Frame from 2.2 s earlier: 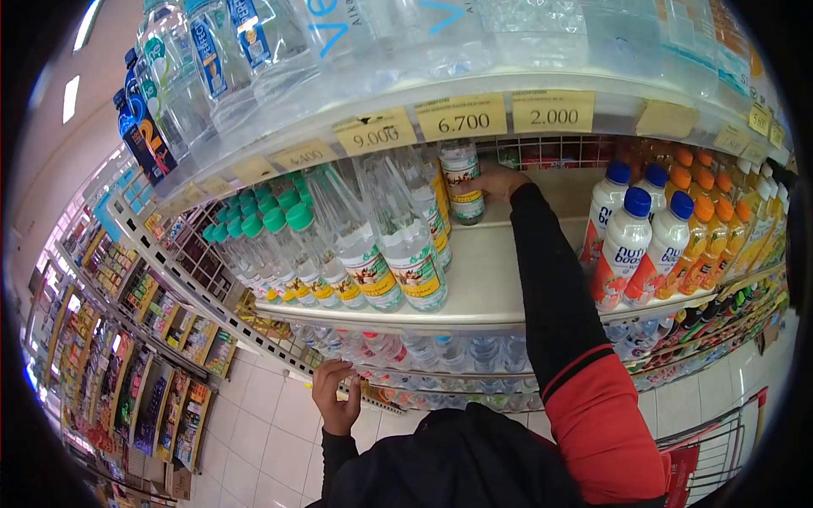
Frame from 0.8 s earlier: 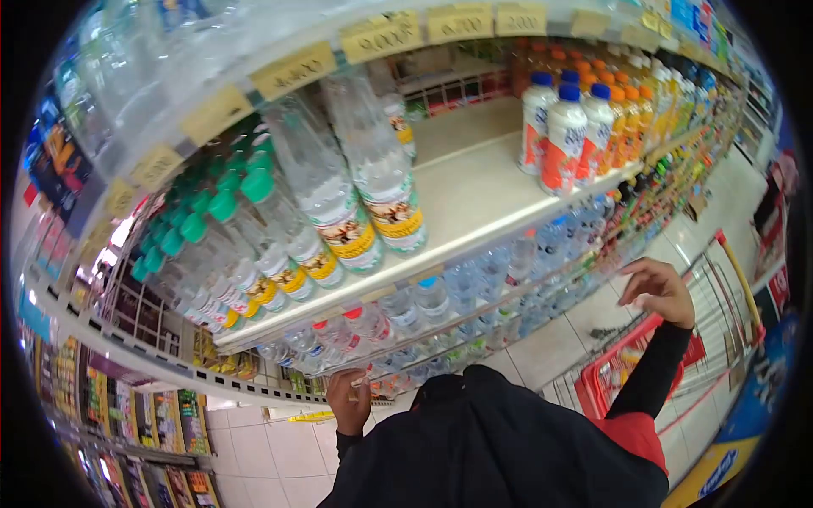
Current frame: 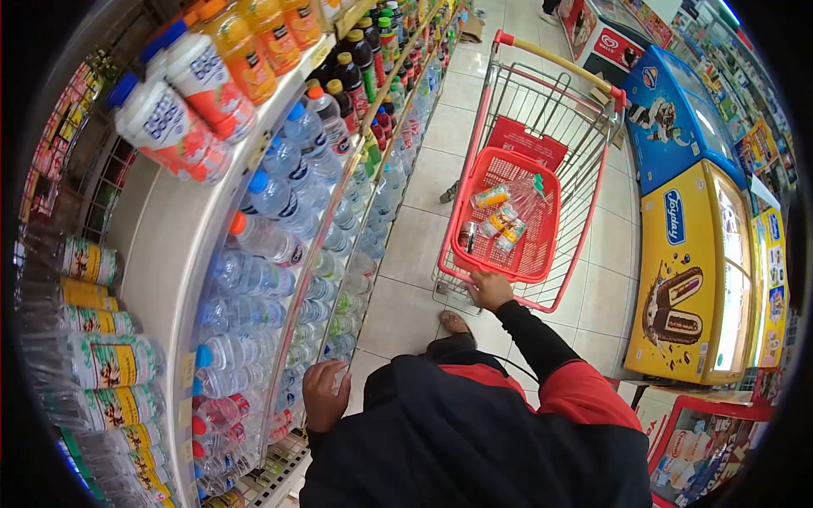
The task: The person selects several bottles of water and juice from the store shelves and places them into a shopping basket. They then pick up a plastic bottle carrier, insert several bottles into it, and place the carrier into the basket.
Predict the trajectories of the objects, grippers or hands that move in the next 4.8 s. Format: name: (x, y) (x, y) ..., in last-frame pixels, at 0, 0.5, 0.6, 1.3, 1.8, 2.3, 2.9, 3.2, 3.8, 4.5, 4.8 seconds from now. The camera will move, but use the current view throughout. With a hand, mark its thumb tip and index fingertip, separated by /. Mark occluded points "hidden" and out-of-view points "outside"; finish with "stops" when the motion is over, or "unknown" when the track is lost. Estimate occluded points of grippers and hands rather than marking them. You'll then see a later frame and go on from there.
clear bottle with green cap and yellow label: (516, 227) (516, 227) (508, 227) (503, 240) (520, 228) (531, 226) (538, 275) (543, 265) (544, 293) (569, 225) (493, 186)
clear bottle with green cap and yellow label: (503, 216) (503, 216) (503, 216) (502, 222) (507, 220) (528, 231) (517, 235) (512, 238) (503, 241) (526, 215) (526, 215)
clear bottle with green cap and yellow label: (498, 194) (498, 194) (498, 194) (497, 196) (492, 215) (517, 229) (501, 232) (493, 233) (481, 235) (489, 213) (489, 213)
white plastic ring bottle carrier: (539, 189) (539, 189) (539, 189) (533, 197) (500, 202) (518, 209) hidden hidden hidden hidden hidden
red-trimmed shopping cart with red basket: (527, 184) (530, 158) stops
left hand: (348, 376)/(342, 367) (374, 394)/(366, 395) (392, 411)/(385, 415) (421, 423)/(416, 426) (405, 381)/(400, 384) (511, 241)/(509, 208) (524, 254)/(537, 238) (531, 220)/(539, 206) (505, 233)/(498, 217) (473, 221)/(468, 205) (393, 368)/(375, 367)
right hand: (465, 286)/(476, 280) (503, 215)/(504, 214) (514, 201)/(518, 200) (514, 191)/(516, 193) (506, 219)/(502, 221) (533, 228)/(523, 228) (538, 262)/(526, 256) (553, 240)/(537, 239) (563, 293)/(556, 285) (572, 220)/(568, 210) (517, 191)/(501, 168)

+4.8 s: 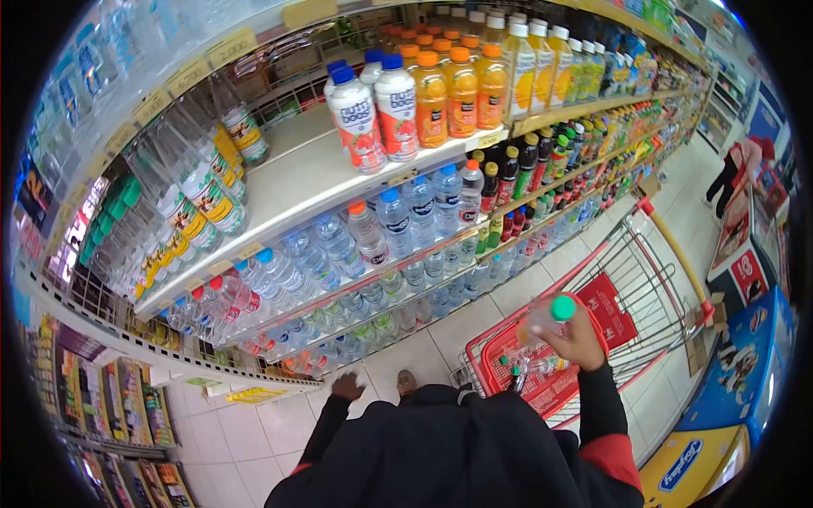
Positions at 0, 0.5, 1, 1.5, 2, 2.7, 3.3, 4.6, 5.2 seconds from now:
clear bottle with green cap and yellow label: (545, 325) (476, 399) (349, 409) (320, 470) (325, 467) (403, 409) (372, 369) (252, 132) (244, 134)
red-trimmed shopping cart with red basket: (584, 328) (584, 328) (593, 330) (586, 330) (605, 300) (617, 266) stops
left hand: (368, 388)/(358, 376) (436, 372)/(424, 339) (373, 419)/(350, 403) (343, 475)/(326, 467) (349, 467)/(330, 461) (423, 410)/(400, 405) (399, 374)/(370, 361) (240, 347)/(217, 341) (247, 345)/(228, 339)
right hand: (537, 331)/(538, 308) (468, 385)/(466, 362) (501, 406)/(513, 388) (502, 409)/(510, 407) (532, 363)/(540, 363) (577, 323)/(582, 319) (490, 314)/(488, 302) (251, 149)/(256, 109) (252, 158)/(251, 121)

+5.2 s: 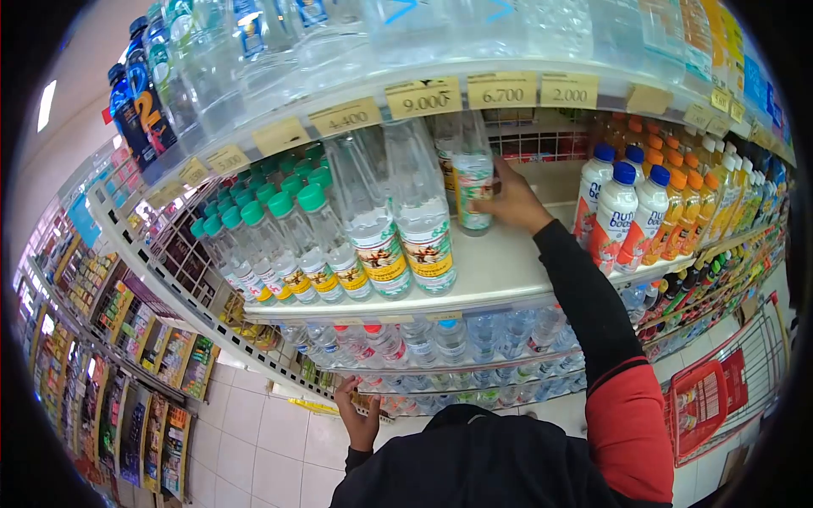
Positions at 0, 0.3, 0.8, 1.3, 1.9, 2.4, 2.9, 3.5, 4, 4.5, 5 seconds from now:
clear bottle with green cap and yellow label: (684, 420) (684, 420) (684, 420) (684, 420) (684, 420) (684, 420) (684, 422) (697, 398) (737, 394) (743, 372) (719, 421)
clear bottle with green cap and yellow label: (680, 401) (680, 401) (680, 401) (680, 401) (680, 401) (680, 401) (680, 401) (678, 398) (717, 389) (698, 386) (677, 456)
white plastic ring bottle carrier: hidden hidden hidden hidden hidden hidden hidden hidden (742, 357) (727, 350) (709, 412)
left hand: (378, 397)/(357, 383) (391, 392)/(372, 377) (412, 385)/(401, 372) (425, 395)/(420, 385) (537, 407)/(537, 394) (492, 477)/(483, 471) (492, 499)/(480, 494) (501, 503)/(487, 505) (670, 409)/(667, 380) (699, 403)/(708, 379) (671, 481)/(675, 452)
right hand: (475, 207)/(480, 163) (468, 220)/(475, 179) (462, 220)/(478, 186) (549, 334)/(549, 264) (713, 393)/(712, 386) (678, 422)/(683, 419) (667, 421)/(667, 416) (689, 398)/(691, 396) (735, 386)/(738, 382) (738, 387)/(735, 373) (734, 430)/(721, 419)

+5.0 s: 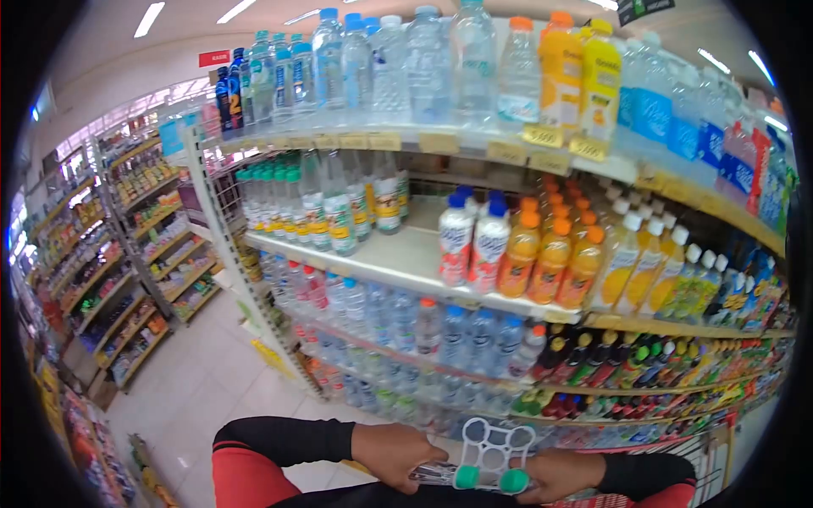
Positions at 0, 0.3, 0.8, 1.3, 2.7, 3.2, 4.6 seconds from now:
clear bottle with green cap and yellow label: (513, 481) (553, 486) (304, 423) (242, 317) (372, 203) (378, 198) (372, 202)
clear bottle with green cap and yellow label: (445, 476) (264, 408) (225, 385) (237, 390) (188, 393) (193, 399) (225, 385)
white plastic ring bottle carrier: (493, 452) (334, 403) (246, 345) (258, 338) (161, 385) (166, 396) (210, 385)
left hand: (411, 484)/(435, 462) (275, 438)/(291, 428) (247, 397)/(250, 385) (251, 396)/(269, 371) (201, 405)/(204, 391) (208, 411)/(208, 398) (249, 397)/(243, 386)
right hand: (525, 505)/(517, 481) (528, 503)/(526, 489) (326, 407)/(343, 409) (249, 251)/(257, 252) (361, 217)/(379, 199) (367, 239)/(390, 217) (258, 411)/(259, 378)

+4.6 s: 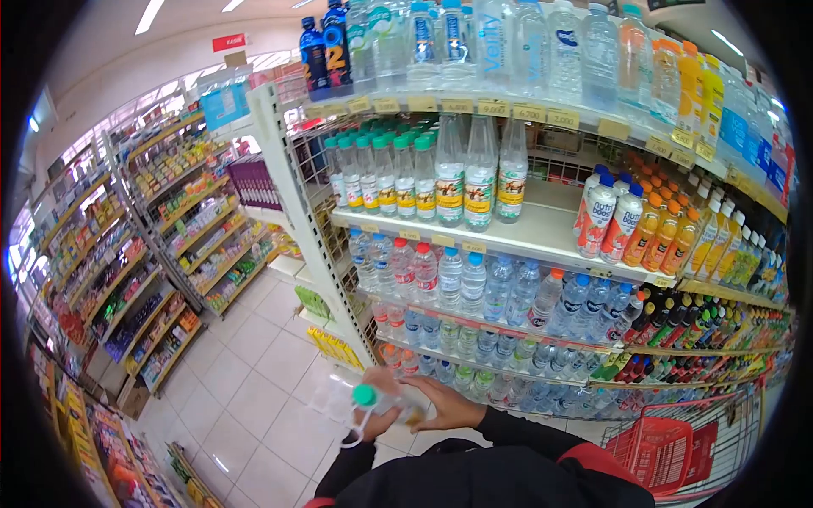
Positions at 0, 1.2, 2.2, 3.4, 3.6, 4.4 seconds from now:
clear bottle with green cap and yellow label: (390, 401) (510, 458) (561, 375) (479, 313) (496, 313) (525, 187)
white plastic ring bottle carrier: (343, 404) (383, 464) (299, 407) (423, 369) (427, 354) (360, 429)
left hand: (401, 406)/(393, 394) (356, 490)/(350, 472) (299, 400)/(298, 417) (459, 386)/(449, 349) (465, 383)/(443, 346) (366, 422)/(359, 417)
right hand: (414, 419)/(411, 381) (543, 471)/(522, 435) (557, 407)/(559, 362) (467, 354)/(491, 303) (469, 345)/(490, 302) (513, 209)/(529, 180)

